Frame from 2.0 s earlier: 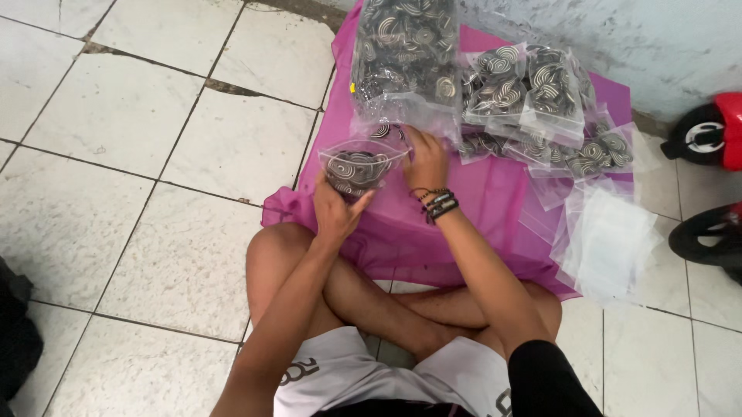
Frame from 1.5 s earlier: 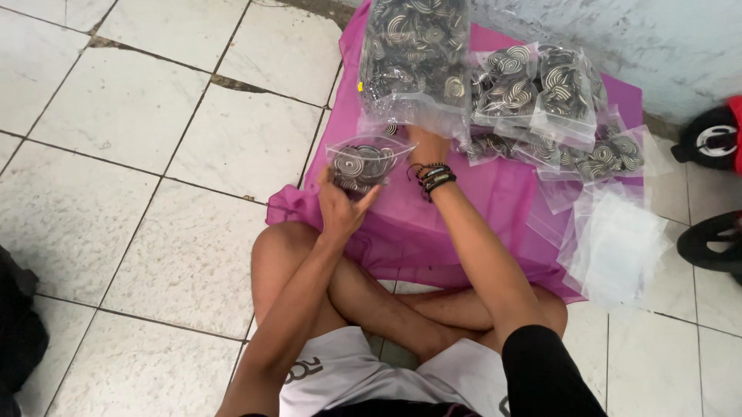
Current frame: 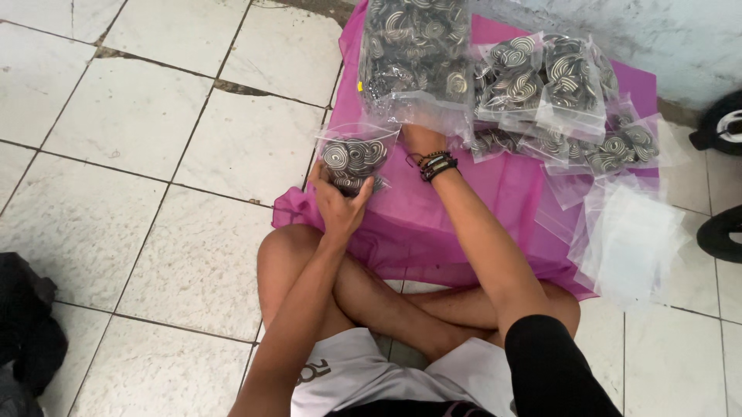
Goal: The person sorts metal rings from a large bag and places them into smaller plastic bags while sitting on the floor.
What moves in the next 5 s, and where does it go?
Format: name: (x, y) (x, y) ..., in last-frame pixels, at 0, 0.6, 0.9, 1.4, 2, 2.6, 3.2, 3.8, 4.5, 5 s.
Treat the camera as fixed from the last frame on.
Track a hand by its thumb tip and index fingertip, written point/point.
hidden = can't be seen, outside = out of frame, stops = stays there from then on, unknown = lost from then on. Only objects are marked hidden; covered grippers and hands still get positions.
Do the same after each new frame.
dark metal ring piece: hidden hidden hidden (398, 157) (406, 159) (409, 124) hidden hidden hidden hidden
right hand: (398, 121)/(407, 127) (402, 126)/(408, 129) (409, 130)/(414, 131) (405, 132)/(408, 136) (398, 158)/(401, 153) (420, 135)/(413, 126) (406, 130)/(408, 140) (406, 132)/(408, 145) (410, 130)/(412, 141) (404, 131)/(405, 141)

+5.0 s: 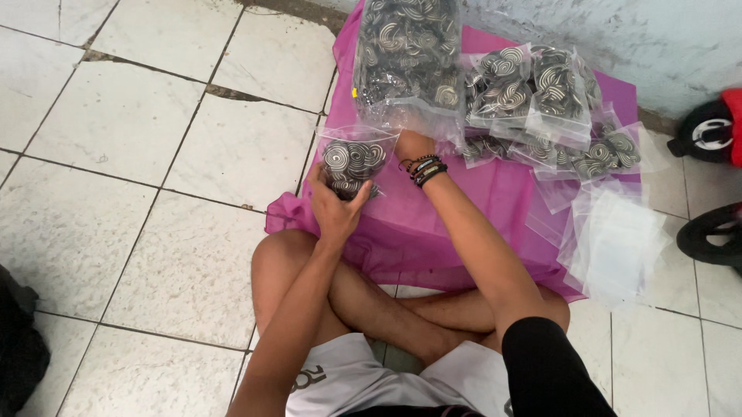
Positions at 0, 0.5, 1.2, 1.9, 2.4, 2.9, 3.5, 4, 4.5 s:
small zip bag of metal rings: (352, 162) (353, 160) (355, 163) (356, 163) (357, 163) (356, 163) (358, 166) (367, 172) (366, 172)
left hand: (372, 183)/(323, 162) (373, 181)/(323, 161) (374, 184)/(324, 164) (373, 184)/(324, 162) (372, 184)/(325, 163) (372, 185)/(326, 163) (374, 187)/(328, 164) (383, 195)/(340, 167) (382, 194)/(338, 165)
right hand: (399, 139)/(401, 149) (399, 141)/(400, 151) (399, 139)/(400, 148) (398, 137)/(399, 145) (396, 140)/(399, 147) (402, 134)/(403, 145) (405, 135)/(406, 133) (397, 141)/(395, 148) (389, 148)/(395, 146)

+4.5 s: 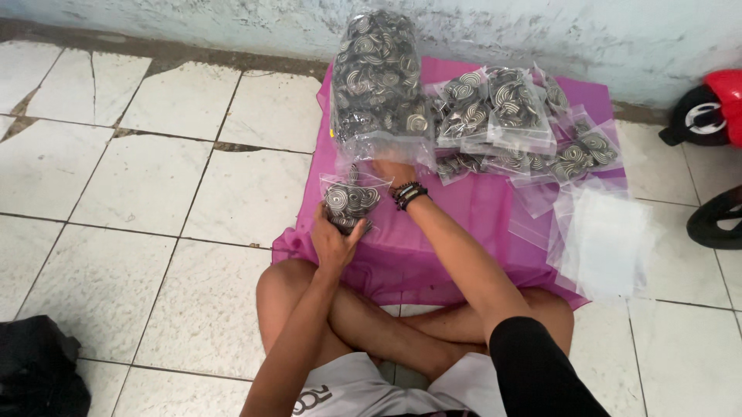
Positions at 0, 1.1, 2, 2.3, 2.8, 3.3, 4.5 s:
small zip bag of metal rings: (350, 203) (356, 199) (348, 255) (331, 242) stops
dark metal ring piece: (354, 171) (354, 171) (354, 171) (354, 171) (375, 161) hidden hidden
left hand: (367, 221)/(324, 200) (374, 222)/(331, 194) (365, 281)/(323, 259) (352, 259)/(309, 246) stops
right hand: (375, 177)/(381, 174) (429, 178)/(427, 168) (396, 198)/(395, 191) (363, 202)/(363, 185) (369, 168)/(373, 158) (392, 178)/(388, 171) (387, 184)/(380, 171)

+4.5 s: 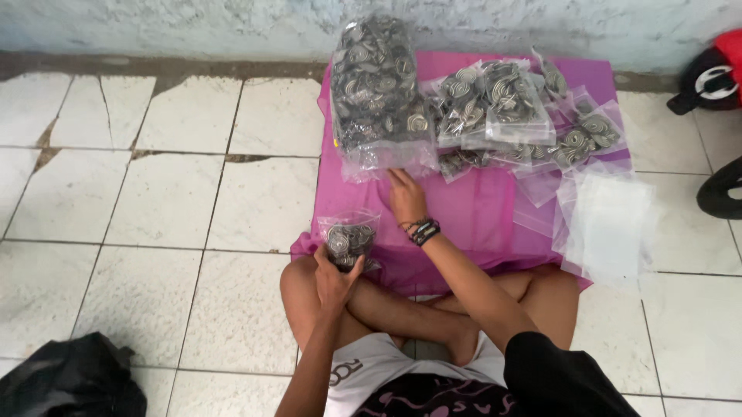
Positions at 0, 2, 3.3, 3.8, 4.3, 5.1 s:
small zip bag of metal rings: (348, 241) (374, 195) (374, 195) (374, 197) (375, 198) (379, 209)
spiral metal ring: hidden hidden hidden hidden (416, 176) (378, 186)
left hand: (365, 259)/(324, 245) (392, 213)/(353, 194) (390, 213)/(353, 196) (390, 213)/(353, 196) (392, 216)/(356, 198) (394, 222)/(361, 199)
right hand: (392, 184)/(384, 172) (375, 178)/(383, 182) (388, 175)/(389, 172) (375, 177)/(381, 177) (405, 177)/(403, 177) (380, 190)/(369, 169)

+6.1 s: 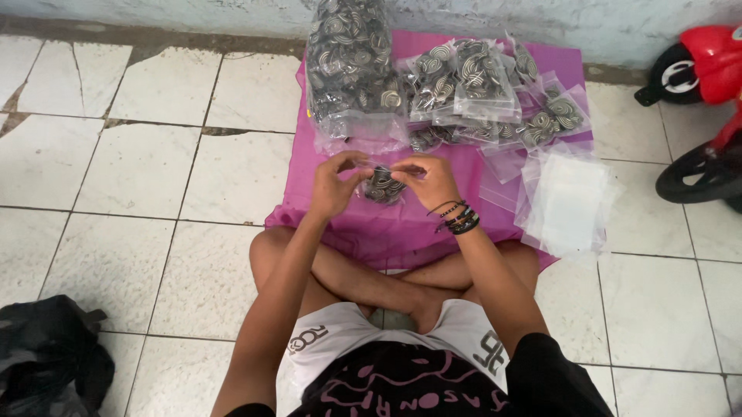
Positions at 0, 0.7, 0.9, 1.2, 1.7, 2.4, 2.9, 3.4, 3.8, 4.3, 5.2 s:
small zip bag of metal rings: (381, 185) (399, 194) (399, 195) (404, 202) (423, 217) (418, 216) (407, 219) (409, 230) (415, 230) (432, 238) (434, 238)
left hand: (377, 174)/(369, 155) (394, 191)/(391, 185) (391, 188)/(389, 184) (403, 195)/(401, 192) (423, 206)/(423, 200) (407, 211)/(409, 197) (401, 218)/(396, 196) (411, 228)/(412, 207) (412, 220)/(415, 200) (422, 231)/(430, 214) (433, 237)/(437, 221)
right hand: (390, 174)/(391, 166) (412, 183)/(411, 166) (420, 184)/(420, 168) (413, 189)/(413, 181) (430, 197)/(431, 192) (430, 210)/(432, 196) (422, 216)/(419, 198) (418, 226)/(414, 209) (434, 225)/(431, 212) (439, 226)/(436, 215) (444, 229)/(446, 223)

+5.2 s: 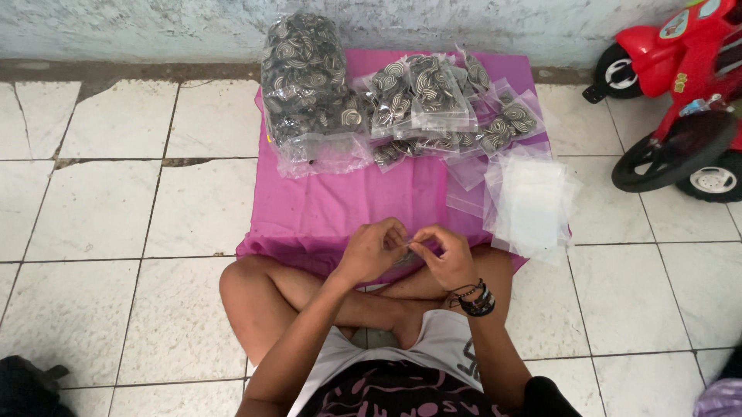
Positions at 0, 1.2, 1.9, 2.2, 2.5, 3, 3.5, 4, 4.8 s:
small zip bag of metal rings: (403, 254) (413, 276) (442, 222) (462, 196) (536, 114) (487, 133) stops
empty clear zip bag: hidden hidden hidden hidden hidden (528, 198) (528, 198) (533, 194) (382, 224)
left hand: (402, 253)/(405, 237) (406, 268)/(404, 262) (417, 234)/(410, 232) (430, 251)/(424, 239) (378, 277)/(374, 266) (366, 265)/(356, 250) (367, 267)/(358, 254) (363, 266)/(353, 250) (336, 227)/(358, 229)
right hand: (412, 244)/(414, 238) (404, 255)/(410, 248) (453, 233)/(441, 242) (457, 207)/(486, 190) (532, 117)/(567, 115) (516, 157)/(524, 145) (507, 218)/(528, 197) (539, 209)/(538, 209) (397, 243)/(381, 242)

